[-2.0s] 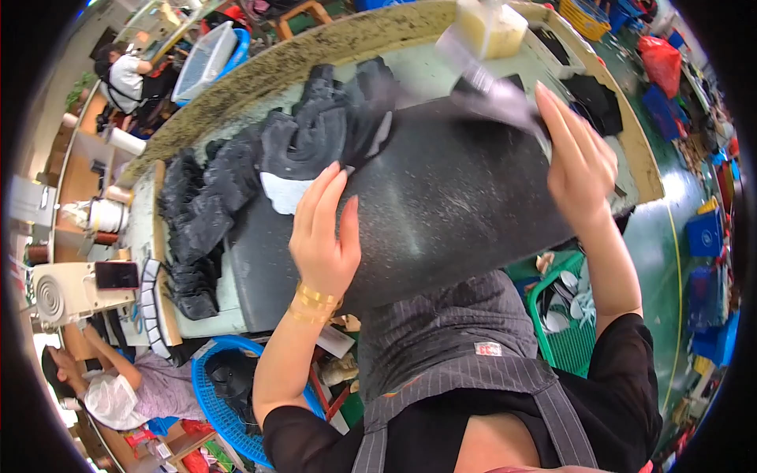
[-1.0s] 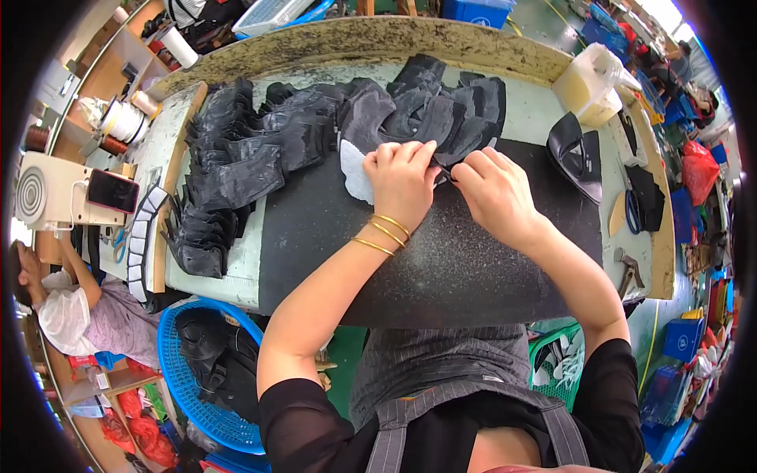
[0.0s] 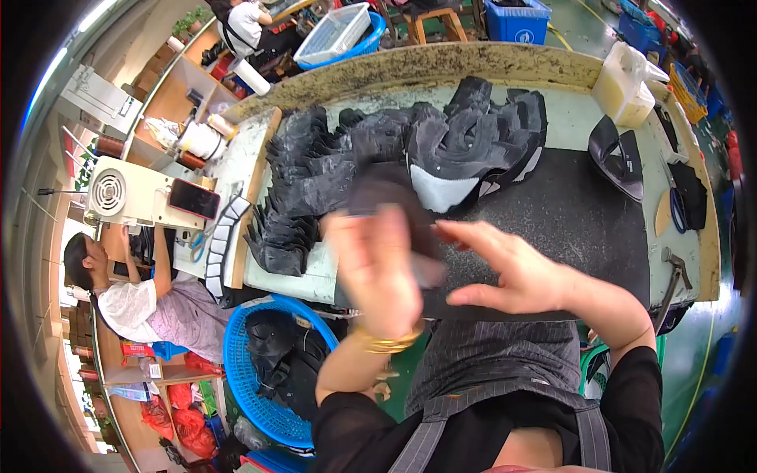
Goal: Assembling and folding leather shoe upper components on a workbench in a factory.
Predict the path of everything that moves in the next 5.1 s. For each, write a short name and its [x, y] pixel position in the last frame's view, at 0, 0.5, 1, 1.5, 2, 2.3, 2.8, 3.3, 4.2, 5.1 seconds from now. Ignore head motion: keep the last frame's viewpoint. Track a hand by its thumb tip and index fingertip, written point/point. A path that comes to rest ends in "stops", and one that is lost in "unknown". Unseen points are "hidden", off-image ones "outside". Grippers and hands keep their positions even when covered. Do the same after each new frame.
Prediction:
black leather shoe upper: [393, 219] [539, 260] [532, 299] [508, 323] [519, 292] [520, 287] [521, 288] [519, 281] stops
left hand: [388, 215]/[376, 215] [525, 290]/[531, 258] [495, 340]/[519, 328] [474, 311]/[495, 297] [496, 293]/[507, 279] [492, 294]/[503, 281] [491, 293]/[505, 285] [477, 302]/[500, 282] [530, 321]/[543, 292] [542, 313]/[552, 291]
right hand: [464, 267]/[459, 237] [579, 242]/[570, 258] [537, 323]/[528, 313] [541, 322]/[525, 310] [541, 302]/[539, 287] [547, 303]/[536, 283] [548, 307]/[534, 288] [556, 300]/[549, 281] [575, 293]/[561, 283] [577, 308]/[568, 275]

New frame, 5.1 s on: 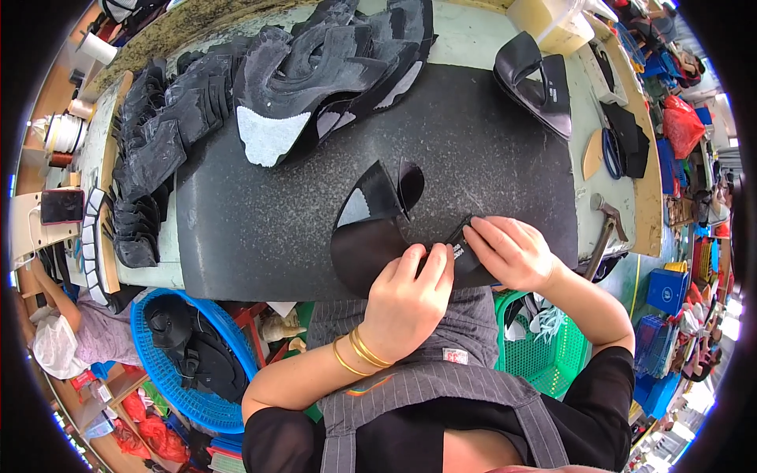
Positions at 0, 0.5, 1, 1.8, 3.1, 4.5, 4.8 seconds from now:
black leather shoe upper: [390, 242] [394, 258] [403, 255] [405, 236] [380, 245] [385, 248] [394, 244]
left hand: [436, 280]/[446, 252] [428, 296]/[438, 264] [375, 300]/[386, 279] [347, 281]/[353, 237] [292, 276]/[315, 257] [354, 297]/[356, 265] [336, 282]/[363, 257]
right hand: [484, 270]/[469, 230] [489, 263]/[473, 231] [459, 290]/[459, 241] [388, 286]/[377, 256] [369, 314]/[346, 275] [406, 302]/[387, 259] [440, 288]/[413, 261]

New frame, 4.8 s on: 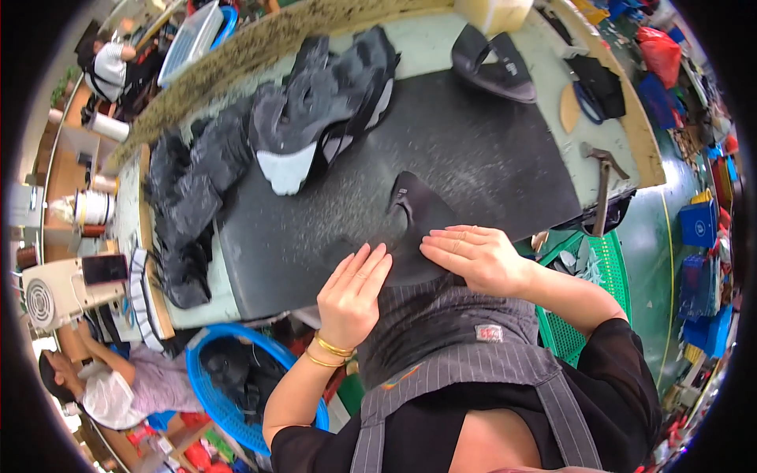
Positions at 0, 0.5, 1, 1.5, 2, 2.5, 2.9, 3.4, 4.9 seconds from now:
black leather shoe upper: [412, 236] [498, 56] [486, 76] stops
black leather shoe upper: [296, 132] [295, 122] [221, 202] [364, 212] [408, 267] [409, 291] [405, 266] [400, 266] [402, 248]
left hand: [369, 279]/[387, 251] [336, 140]/[312, 127] [171, 218]/[197, 186] [370, 276]/[358, 195] [425, 347]/[422, 294] [377, 297]/[390, 270] [385, 271]/[395, 254] [378, 262]/[390, 252] [455, 267]/[456, 239]
right hand: [459, 264]/[428, 244] [459, 97]/[453, 80] [310, 226]/[285, 172] [413, 205]/[441, 204] [430, 290]/[413, 276] [445, 288]/[418, 278] [452, 266]/[424, 250] [441, 275]/[422, 255] [485, 223]/[457, 210]

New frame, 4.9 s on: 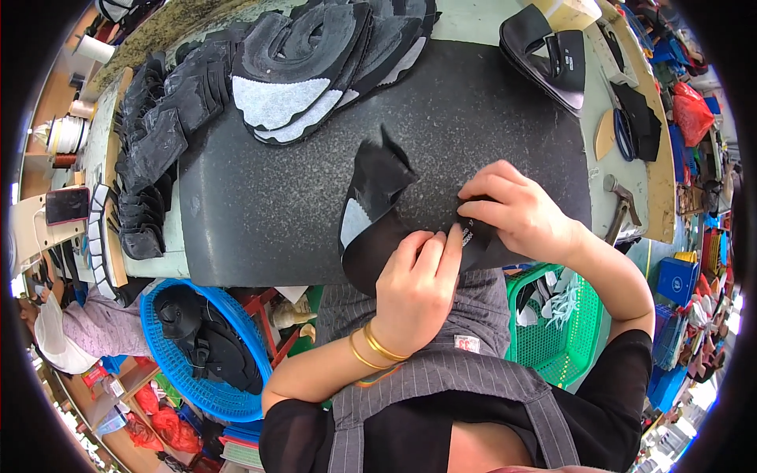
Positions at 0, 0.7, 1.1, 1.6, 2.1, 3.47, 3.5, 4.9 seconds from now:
black leather shoe upper: [388, 236] [391, 235] [393, 231] [389, 237] [417, 239] [432, 235] stops
left hand: [444, 272]/[453, 242] [452, 268]/[456, 241] [457, 267]/[461, 245] [450, 275]/[454, 251] [398, 288]/[413, 261] [339, 254]/[361, 233] [336, 252]/[358, 232] [392, 282]/[385, 242]
right hand: [490, 232]/[464, 209] [498, 231]/[482, 209] [496, 234]/[479, 206] [498, 240]/[479, 208] [482, 264]/[477, 202] [418, 285]/[398, 251] [416, 285]/[398, 248] [409, 310]/[391, 270]

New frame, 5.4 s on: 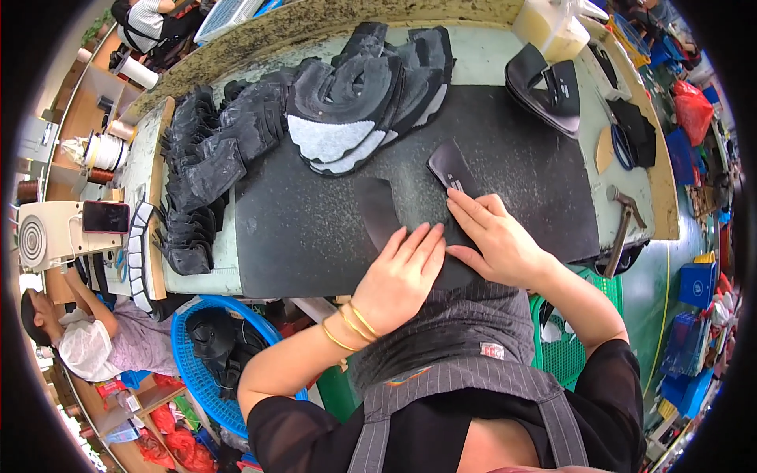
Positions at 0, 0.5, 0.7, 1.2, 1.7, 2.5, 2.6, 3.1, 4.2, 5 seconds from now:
black leather shoe upper: [432, 231] [430, 237] [437, 247] [448, 244] [481, 241] [567, 44] [546, 83] [549, 92] stops
black leather shoe upper: [337, 112] [337, 112] [337, 112] [337, 112] [337, 112] [337, 112] [337, 112] [328, 91] [321, 86] [320, 76]
left hand: [423, 277]/[434, 245] [424, 283]/[442, 246] [415, 285]/[440, 244] [431, 288]/[431, 250] [455, 264]/[455, 242] [354, 133]/[350, 121] [349, 122]/[346, 113] [362, 109]/[353, 107] [308, 126]/[306, 113] [325, 138]/[311, 107]
right hand: [453, 260]/[454, 208] [437, 239]/[428, 167] [454, 192]/[438, 164] [475, 246]/[469, 236] [513, 207]/[497, 201] [587, 96]/[586, 84] [562, 110]/[561, 100] [402, 135]/[401, 124] [359, 133]/[372, 133] [342, 97]/[353, 107]

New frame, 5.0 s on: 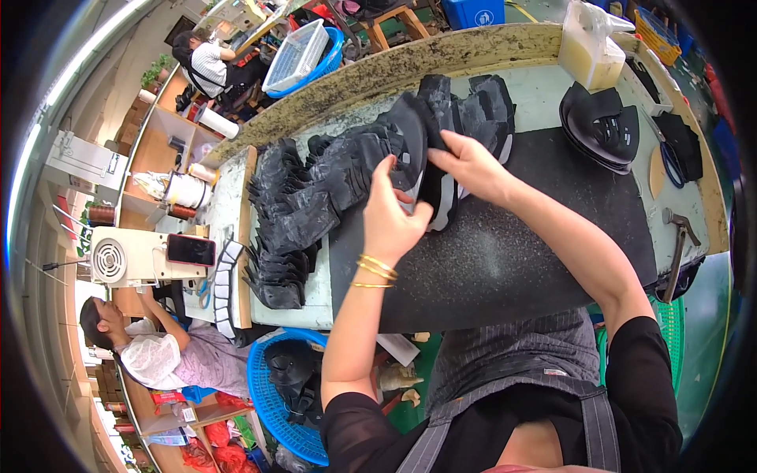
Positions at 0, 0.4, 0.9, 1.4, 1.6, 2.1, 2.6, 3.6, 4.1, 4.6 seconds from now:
black leather shoe upper: [405, 142] [401, 168] [423, 179] [364, 175] [255, 241] [501, 260] [558, 299] [512, 293] [505, 286] [508, 284]
black leather shoe upper: hidden hidden [458, 167] [436, 175] [434, 174] [429, 178] stops
left hand: [412, 194]/[396, 167] [385, 194]/[394, 200] [450, 211]/[429, 198] [346, 208]/[340, 208] [226, 275]/[228, 271] [523, 308]/[492, 230] [525, 346]/[551, 320] [491, 300]/[499, 287] [485, 295]/[495, 287] [493, 297]/[500, 283]
right hand: [423, 157]/[433, 165] [423, 145]/[432, 167] [451, 184]/[467, 195] [465, 178]/[470, 177] [467, 170]/[471, 156] [525, 256]/[519, 241] [560, 256]/[541, 251] [543, 299]/[528, 280] [538, 306]/[527, 290] [547, 310]/[526, 287]

